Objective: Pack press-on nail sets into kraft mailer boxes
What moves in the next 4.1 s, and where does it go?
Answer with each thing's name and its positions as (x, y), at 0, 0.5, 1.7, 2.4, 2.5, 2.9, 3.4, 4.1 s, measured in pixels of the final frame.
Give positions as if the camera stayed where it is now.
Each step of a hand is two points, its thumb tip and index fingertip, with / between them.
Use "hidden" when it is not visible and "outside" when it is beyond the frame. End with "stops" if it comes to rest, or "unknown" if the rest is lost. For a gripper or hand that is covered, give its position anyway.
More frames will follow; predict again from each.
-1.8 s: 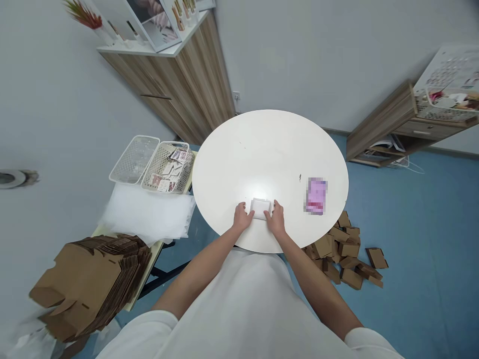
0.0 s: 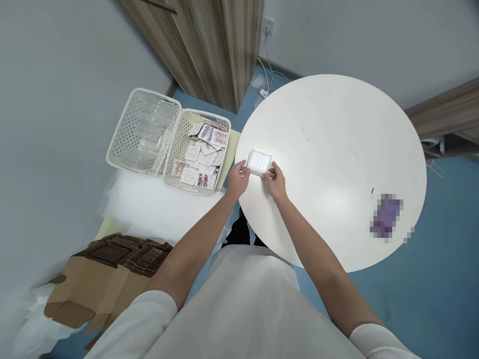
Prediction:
flat kraft mailer box blank: (94, 294) (94, 294) (94, 294) (106, 303) (109, 300) (110, 300) (92, 324) (116, 307)
left hand: (248, 169)/(246, 161) (257, 223)/(257, 216) (141, 324)/(138, 310) (145, 321)/(146, 306) (142, 319)/(151, 307) (129, 331)/(139, 320) (131, 354)/(142, 336) (106, 352)/outside
right hand: (266, 174)/(273, 162) (275, 223)/(272, 212) (156, 277)/(144, 266) (137, 288)/(127, 280) (139, 288)/(131, 277) (158, 316)/(162, 306) (118, 321)/(116, 292) (165, 301)/(157, 271)

